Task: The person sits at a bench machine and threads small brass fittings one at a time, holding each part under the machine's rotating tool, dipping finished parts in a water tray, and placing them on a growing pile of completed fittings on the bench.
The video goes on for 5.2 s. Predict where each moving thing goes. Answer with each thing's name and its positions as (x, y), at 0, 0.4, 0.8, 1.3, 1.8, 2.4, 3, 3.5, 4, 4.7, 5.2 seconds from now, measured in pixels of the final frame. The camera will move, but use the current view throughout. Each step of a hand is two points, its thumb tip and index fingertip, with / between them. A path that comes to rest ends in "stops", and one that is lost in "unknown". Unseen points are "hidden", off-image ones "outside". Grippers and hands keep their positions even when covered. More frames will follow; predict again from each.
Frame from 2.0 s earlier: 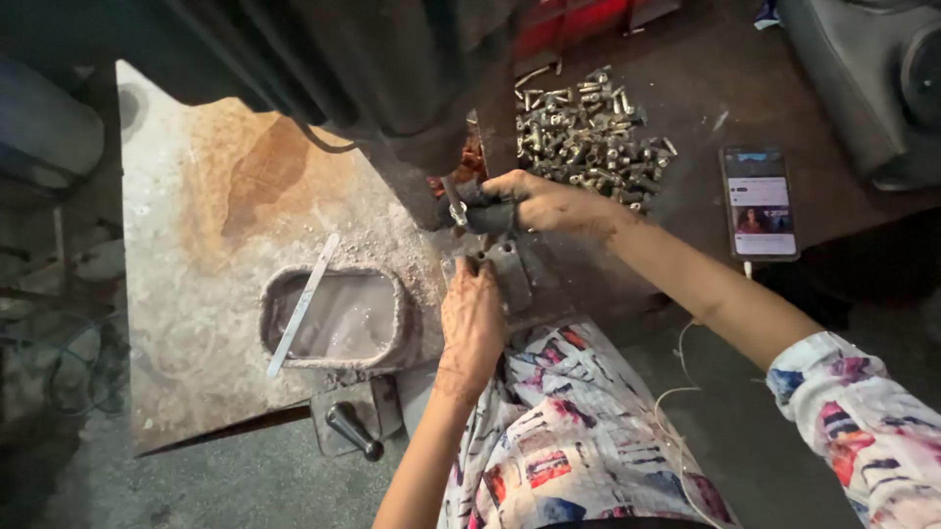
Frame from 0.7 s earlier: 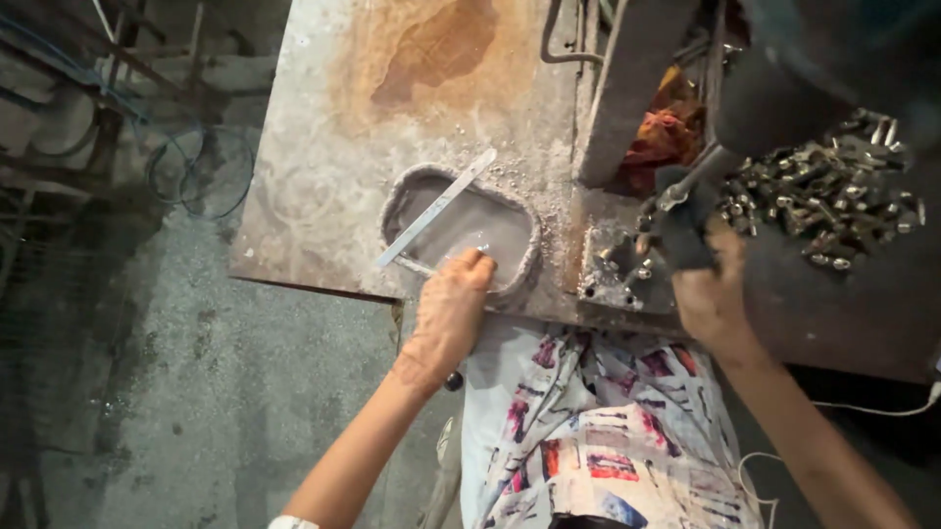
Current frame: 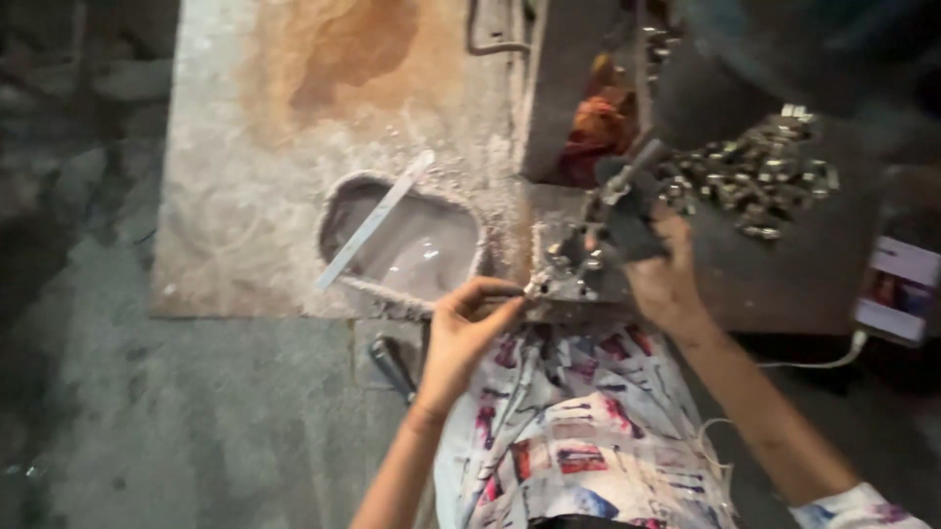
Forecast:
black holder block: (629, 217) (631, 214) (618, 209) (612, 213) (622, 217) (622, 233) (808, 154) (619, 247) (602, 233) (564, 213) (587, 194)
small brass fitting: (616, 187) (617, 184) (601, 180) (595, 187) (604, 187) hidden hidden hidden hidden hidden hidden
small brass fitting: (526, 291) (576, 282) (564, 278) (549, 272) (533, 265) (545, 265) (556, 265) (600, 228) (598, 199) (538, 190) (566, 168)
left hand: (519, 311)/(520, 298) (581, 309)/(575, 288) (583, 286)/(590, 238) (564, 256)/(562, 240) (542, 280)/(529, 246) (589, 246)/(607, 210) (557, 280)/(556, 251) (610, 264)/(605, 225) (608, 216)/(611, 175) (690, 222)/(715, 197) (658, 316)/(672, 284)
right hand: (625, 228)/(613, 202) (628, 241)/(617, 194) (629, 242)/(638, 201) (622, 244)/(631, 208) (612, 226)/(592, 205) (607, 239)/(601, 213) (785, 183)/(748, 188) (633, 272)/(610, 232) (598, 245)/(598, 218) (597, 242)/(600, 204) (595, 231)/(608, 182)

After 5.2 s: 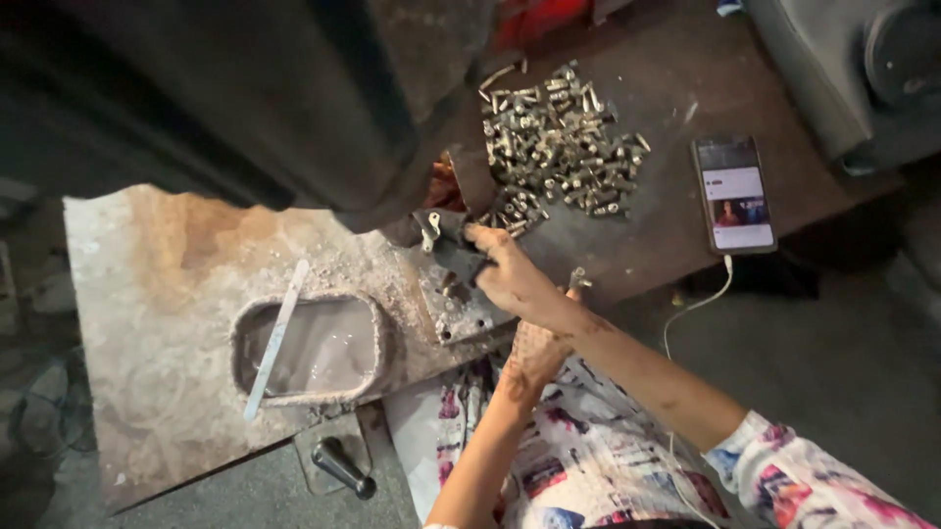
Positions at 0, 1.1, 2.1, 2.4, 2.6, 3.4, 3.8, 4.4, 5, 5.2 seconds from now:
black holder block: (457, 248) (478, 252) (478, 254) (479, 256) (475, 260) (477, 254) (470, 269) (499, 273) (604, 152) (492, 284)
small brass fitting: (429, 234) (454, 223) (455, 235) (457, 240) (451, 242) (453, 236) (446, 251) hidden hidden hidden
small brass fitting: (578, 279) hidden (389, 364) (463, 342) (467, 338) (445, 340) (434, 341) stops
left hand: (576, 324)/(575, 292) (487, 380)/(485, 361) (378, 379)/(384, 367) (468, 361)/(458, 354) (478, 353)/(467, 346) (454, 307)/(449, 280) (435, 345)/(421, 330) (432, 307)/(426, 266) (429, 343)/(420, 317) (431, 347)/(422, 326)
right hand: (478, 276)/(470, 232) (495, 271)/(480, 242) (464, 259)/(449, 245) (491, 280)/(483, 256) (488, 282)/(465, 251) (483, 264)/(469, 239) (473, 284)/(441, 264) (485, 283)/(470, 264) (606, 192)/(575, 149) (540, 296)/(516, 298)

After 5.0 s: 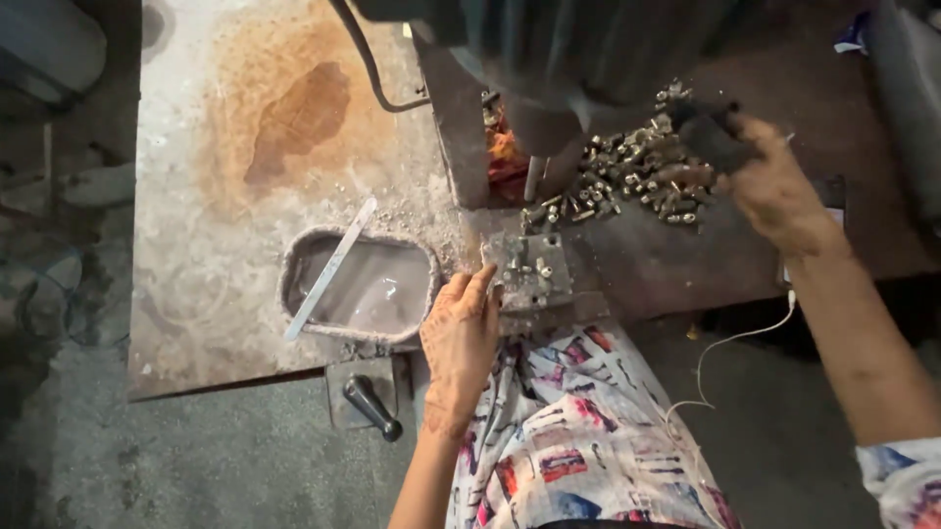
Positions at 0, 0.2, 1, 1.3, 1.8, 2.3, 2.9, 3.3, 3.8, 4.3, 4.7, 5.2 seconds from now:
black holder block: (715, 138) (552, 255) (537, 248) (532, 249) (539, 205) (543, 191) (530, 214) (550, 216) (548, 219) (552, 218) (544, 224) (542, 218)
small brass fitting: (494, 285) (495, 289) (517, 211) (514, 208) (509, 200) (515, 190) (501, 199) (534, 186) (531, 197) (533, 194) (524, 200) (523, 194)
small brass fitting: hidden hidden hidden hidden (603, 335) (537, 253) (443, 275) (387, 289) (402, 314) (509, 299) (517, 305) (500, 296)
left hand: (494, 293)/(490, 266) (496, 298)/(491, 275) (554, 309)/(565, 279) (672, 234)/(690, 207) (600, 341)/(604, 327) (539, 279)/(543, 244) (584, 287)/(582, 283) (389, 321)/(400, 303) (397, 316)/(402, 304) (507, 324)/(500, 307) (530, 315)/(522, 299) (515, 265)/(512, 248)
right hand: (706, 179)/(683, 130) (598, 277)/(574, 273) (553, 254)/(553, 235) (551, 256)/(549, 219) (561, 218)/(533, 194) (561, 200)/(536, 177) (557, 238)/(546, 192) (552, 254)/(558, 203) (536, 231)/(520, 201) (571, 250)/(573, 208) (555, 255)/(545, 206) (556, 250)/(558, 212)

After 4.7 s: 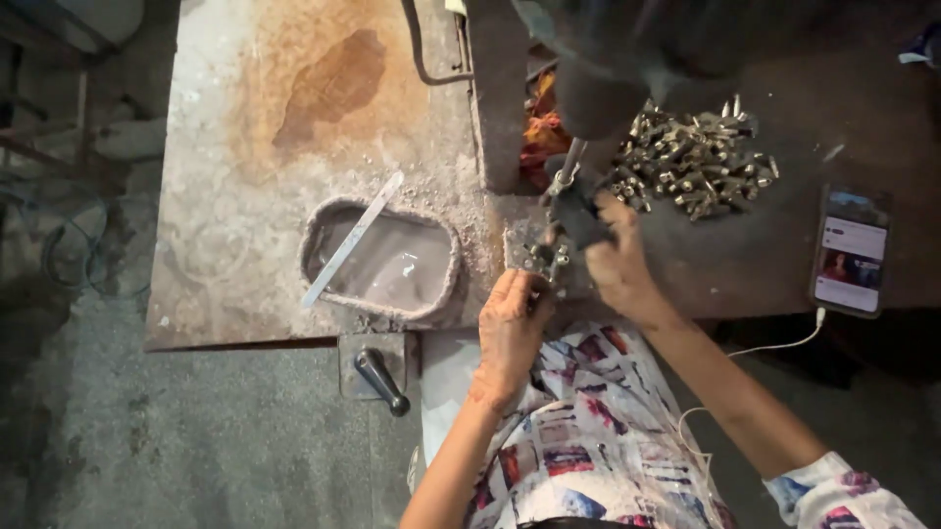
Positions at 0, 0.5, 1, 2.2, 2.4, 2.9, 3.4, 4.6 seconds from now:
black holder block: (578, 210) (570, 206) (571, 200) (674, 337) (772, 124) (571, 242) (567, 212) (549, 198)
small brass fitting: (538, 291) (523, 280) (506, 268) (528, 263) (521, 269) (545, 225) (536, 190) (526, 173)
left hand: (550, 302)/(544, 285) (541, 250)/(539, 233) (513, 284)/(499, 253) (533, 276)/(526, 250) (522, 281)/(520, 255) (552, 252)/(541, 220) (577, 302)/(593, 274) (644, 230)/(665, 203)
right hand: (585, 244)/(580, 192) (580, 240)/(587, 201) (567, 214)/(544, 187) (697, 338)/(651, 333) (748, 174)/(739, 146) (584, 267)/(572, 224) (586, 226)/(589, 180) (568, 224)/(560, 181)

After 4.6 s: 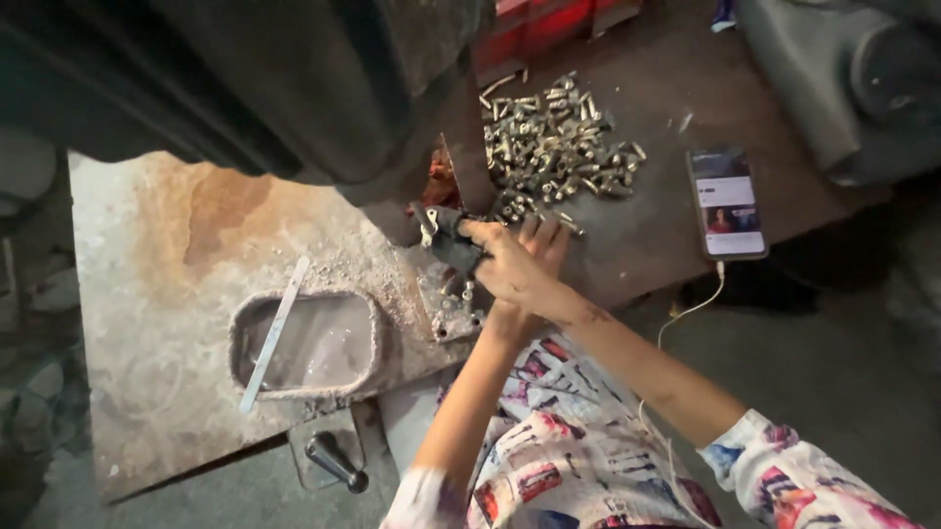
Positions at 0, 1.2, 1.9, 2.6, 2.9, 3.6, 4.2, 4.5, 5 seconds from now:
black holder block: (456, 244) (471, 247) (468, 256) (488, 249) (453, 261) (485, 263) (577, 226) (477, 292) (475, 256)
small brass fitting: (428, 228) (450, 230) (448, 237) (457, 227) (433, 243) (453, 242) hidden hidden hidden
small brass fitting: hidden (361, 369) (459, 338) (432, 334) (421, 332) (377, 311) (419, 321) (426, 336) (439, 240)
small brass fitting: (570, 225) (557, 260) stops
left hand: (551, 248)/(562, 219) (350, 370)/(356, 363) (468, 359)/(457, 343) (452, 299)/(447, 282) (418, 344)/(415, 329) (387, 294)/(345, 265) (424, 326)/(415, 304) (427, 341)/(419, 320) (428, 264)/(410, 232)
right hand: (480, 262)/(461, 226) (458, 267)/(442, 253) (459, 261)/(444, 241) (497, 270)/(495, 233) (466, 289)/(444, 257) (473, 270)/(457, 253) (578, 275)/(555, 235) (523, 305)/(494, 307) (476, 266)/(462, 244)

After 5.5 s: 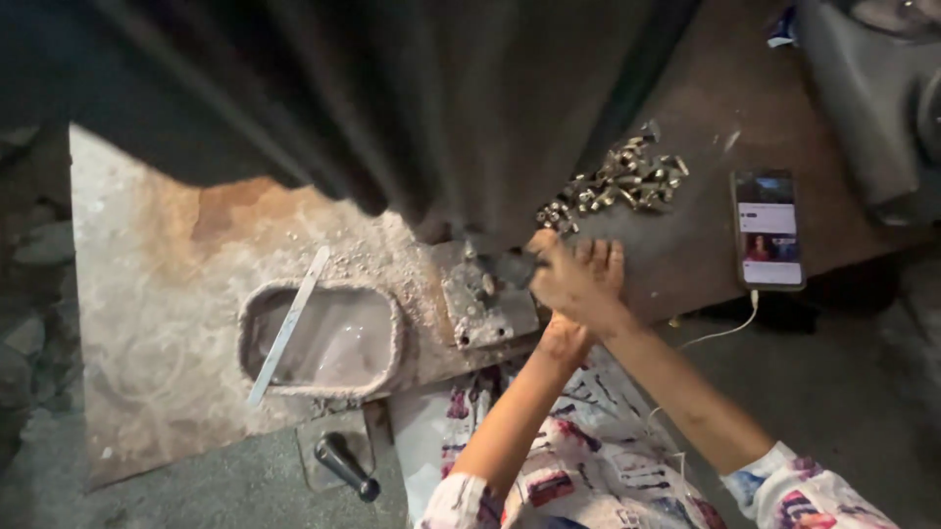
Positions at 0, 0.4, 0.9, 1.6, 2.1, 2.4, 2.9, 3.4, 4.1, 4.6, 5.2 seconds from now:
black holder block: (509, 267) (529, 237) (490, 242) (513, 234) (521, 242) (511, 251) (501, 251) (506, 249) (508, 253) (528, 256) (643, 233)
small brass fitting: (478, 264) (497, 233) (467, 222) (487, 208) (500, 221) (492, 232) (482, 229) (484, 226) (486, 228) (498, 233) hidden
small brass fitting: (566, 269) (517, 275) hidden hidden (359, 332) (379, 351) (483, 331) (482, 322) (456, 315) (436, 289) (458, 310)
left hand: (601, 315)/(605, 285) (532, 314)/(526, 289) (578, 222)/(583, 200) (432, 373)/(424, 351) (384, 360)/(385, 353) (374, 355)/(376, 344) (485, 354)/(479, 341) (492, 323)/(484, 310) (461, 330)/(449, 301) (457, 283)/(419, 253) (467, 323)/(458, 292)
right hand: (551, 269)/(546, 243) (525, 243)/(508, 236) (517, 269)/(500, 227) (532, 263)/(523, 233) (511, 249)/(494, 236) (520, 255)/(494, 232) (493, 260)/(478, 249) (507, 272)/(493, 240) (507, 267)/(482, 247) (515, 262)/(501, 241) (655, 304)/(617, 262)

